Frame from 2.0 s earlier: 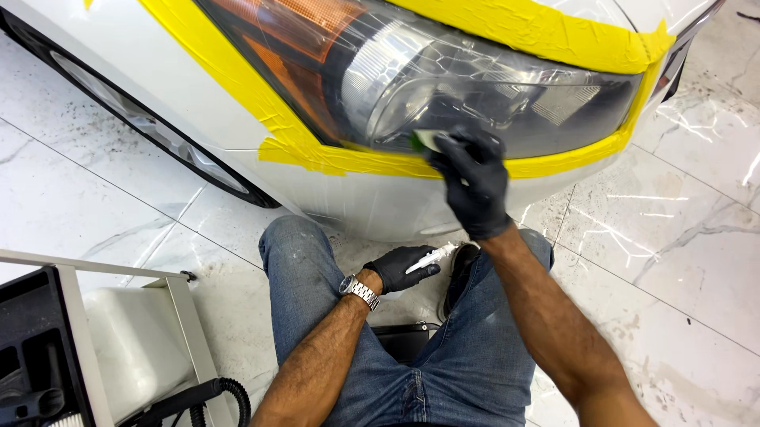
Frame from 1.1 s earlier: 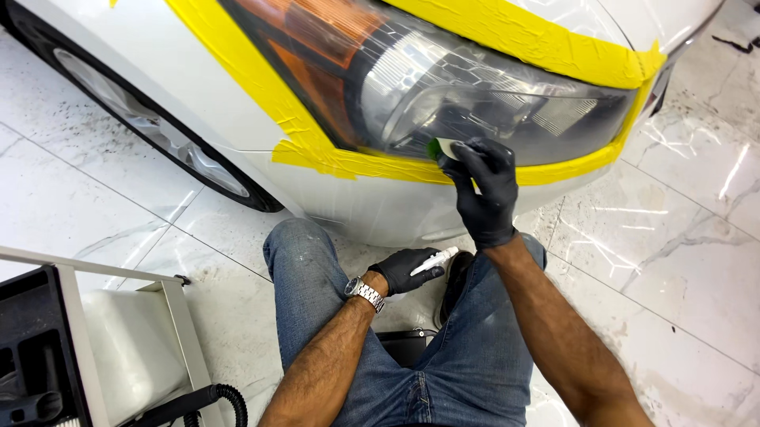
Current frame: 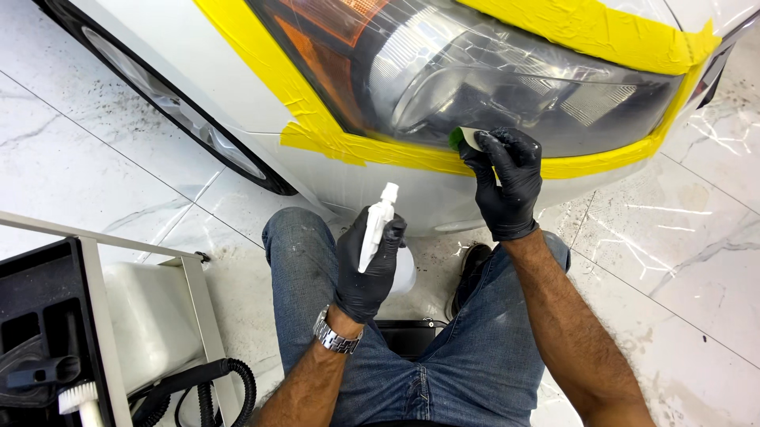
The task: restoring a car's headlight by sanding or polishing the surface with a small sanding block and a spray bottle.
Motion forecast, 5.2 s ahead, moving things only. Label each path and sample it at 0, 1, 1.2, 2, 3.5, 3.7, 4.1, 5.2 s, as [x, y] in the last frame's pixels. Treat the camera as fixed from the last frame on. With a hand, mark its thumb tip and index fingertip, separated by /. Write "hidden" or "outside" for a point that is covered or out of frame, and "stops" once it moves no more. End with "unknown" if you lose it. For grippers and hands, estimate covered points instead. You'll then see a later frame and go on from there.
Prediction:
small green and black sanding block: [467, 141] [433, 134] [417, 137] [383, 141] [401, 136] [452, 143] [460, 141] [458, 131]
white spray bottle: [380, 235] [386, 223] [382, 222] [389, 224] [391, 223] [390, 223] [395, 223] [398, 226]
right hand: [471, 148]/[482, 133] [442, 144]/[452, 124] [418, 154]/[422, 137] [401, 149]/[394, 140] [411, 154]/[412, 139] [450, 150]/[456, 136] [458, 152]/[466, 134] [458, 138]/[475, 119]

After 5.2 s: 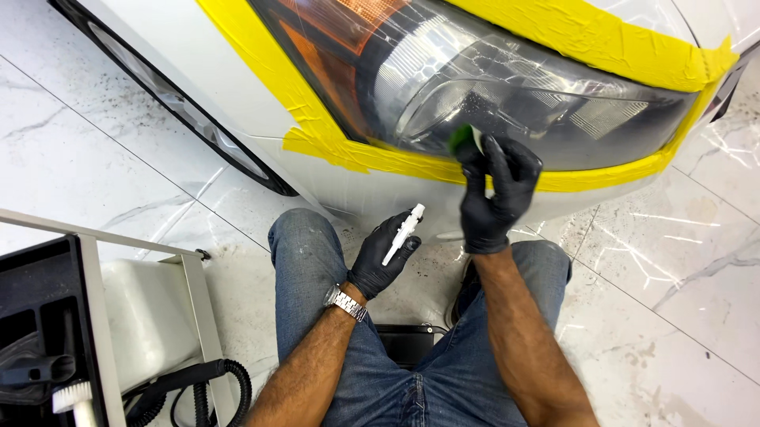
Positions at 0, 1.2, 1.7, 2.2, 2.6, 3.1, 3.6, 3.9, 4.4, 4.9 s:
small green and black sanding block: [467, 144] [439, 99] [463, 107] [462, 95] [427, 74] [451, 83] [494, 101] [553, 127] [521, 110] [479, 133]
white spray bottle: [403, 235] [402, 238] [401, 239] [407, 238] [406, 240] [405, 239] [408, 240] [413, 241] [415, 244] [420, 244]
left hand: [419, 237]/[414, 212] [416, 241]/[418, 214] [414, 241]/[415, 215] [418, 243]/[418, 216] [419, 243]/[417, 220] [419, 246]/[416, 222] [420, 244]/[417, 221] [425, 247]/[424, 223] [427, 248]/[429, 225] [435, 250]/[434, 225]
right hand: [466, 151]/[485, 132] [456, 118]/[468, 86] [473, 127]/[485, 99] [475, 115]/[491, 85] [447, 90]/[463, 54] [470, 96]/[489, 63] [519, 116]/[529, 88] [550, 143]/[563, 121] [535, 127]/[545, 97] [493, 146]/[504, 125]

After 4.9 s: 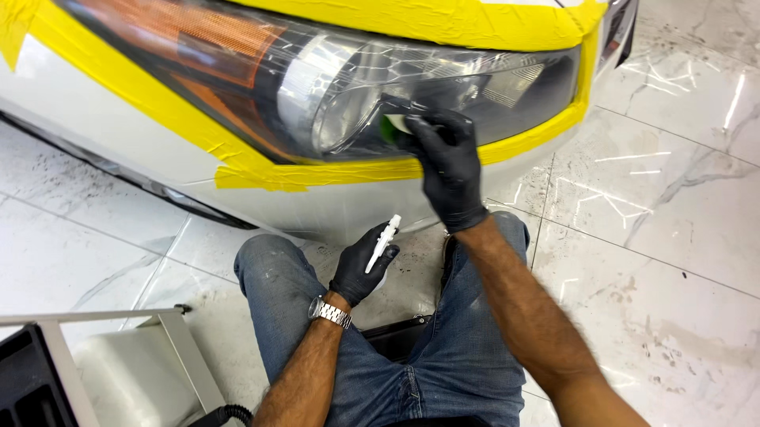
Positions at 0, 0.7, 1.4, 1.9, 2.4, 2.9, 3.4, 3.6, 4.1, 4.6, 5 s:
small green and black sanding block: [399, 129] [347, 165] [363, 167] [343, 170] [452, 135] [530, 109] [529, 109] [535, 103] [545, 103] [538, 103] [521, 121]
right hand: [416, 138]/[417, 117] [360, 172]/[351, 161] [368, 170]/[361, 162] [355, 176]/[347, 166] [454, 150]/[471, 128] [536, 120]/[557, 112] [495, 119]/[541, 115] [514, 112]/[536, 118] [529, 117]/[562, 102] [520, 111]/[557, 97] [526, 107]/[539, 107]

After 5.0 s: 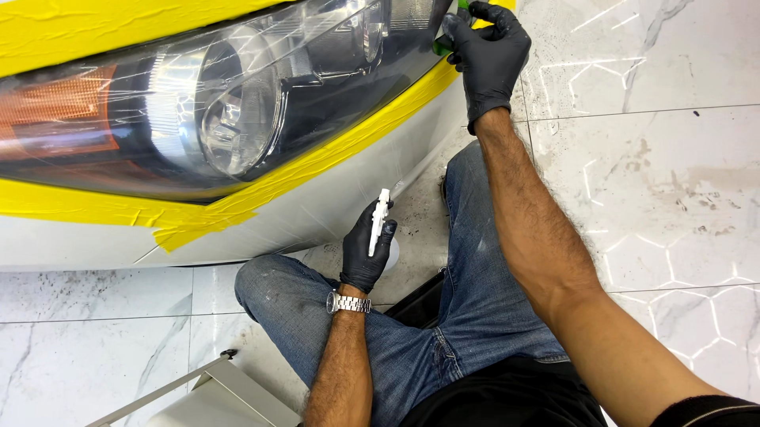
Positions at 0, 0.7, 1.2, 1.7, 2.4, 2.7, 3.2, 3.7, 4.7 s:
small green and black sanding block: [450, 36] [430, 30] [370, 105] [365, 113] [449, 8] [421, 40] [443, 54] [447, 66] [438, 63]
white spray bottle: [379, 224] [376, 226] [375, 223] [381, 225] [378, 224] [395, 206] [388, 200] [366, 214] [379, 210]
left hand: [391, 222]/[382, 197] [389, 225]/[379, 199] [388, 222]/[378, 198] [393, 223]/[384, 200] [391, 222]/[384, 199] [409, 211]/[390, 169] [403, 194]/[380, 146] [384, 214]/[361, 171] [392, 211]/[378, 169]
right hand: [448, 17]/[463, 10] [418, 51]/[446, 20] [384, 91]/[398, 81] [379, 105]/[364, 111] [437, 25]/outside [410, 62]/[432, 27] [441, 42]/[466, 22] [449, 31]/[461, 45] [449, 32]/[456, 46]

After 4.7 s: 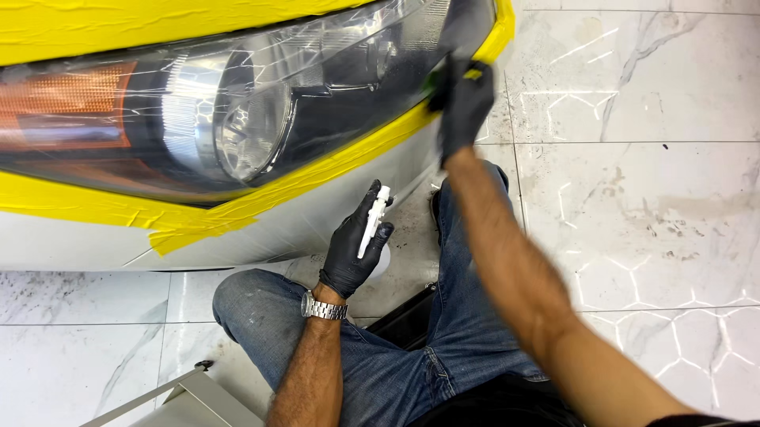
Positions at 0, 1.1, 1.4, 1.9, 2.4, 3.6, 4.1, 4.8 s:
small green and black sanding block: [437, 85] [406, 119] [486, 44] [387, 103] [315, 109] [361, 68] [452, 40] [412, 46]
white spray bottle: [374, 224] [378, 226] [380, 230] [379, 230] [370, 243] [381, 229] stops
left hand: [388, 225]/[375, 184] [390, 230]/[380, 192] [393, 237]/[386, 199] [388, 239]/[387, 219] [386, 237]/[381, 238] [392, 238]/[388, 203] stops
right hand: [449, 57]/[455, 71] [435, 74]/[436, 91] [493, 18]/[502, 29] [392, 81]/[395, 86] [312, 125]/[324, 104] [373, 71]/[378, 71] [467, 30]/[467, 40] [413, 51]/[416, 54]

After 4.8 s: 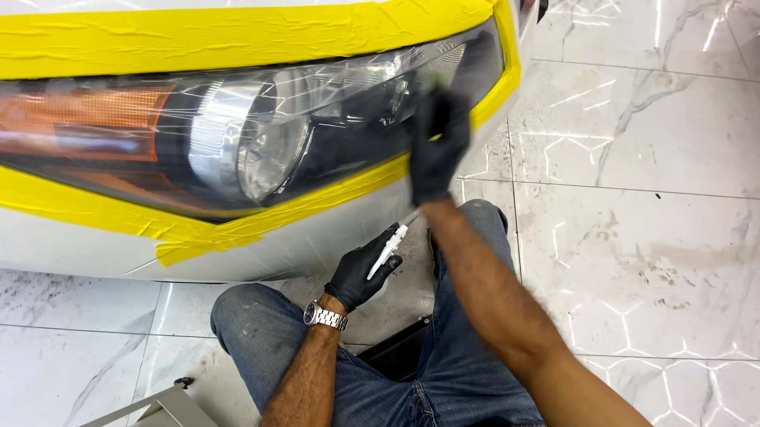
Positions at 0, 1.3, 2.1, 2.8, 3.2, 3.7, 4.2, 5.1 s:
small green and black sanding block: [432, 88] [360, 116] [483, 63] [468, 97] [469, 98] [425, 123] [417, 144] [435, 130]
right hand: [434, 92]/[435, 95] [353, 132]/[366, 108] [478, 59]/[481, 58] [479, 77]/[471, 82] [475, 81]/[478, 83] [409, 127]/[416, 123] [436, 122]/[459, 107] [449, 107]/[490, 95]

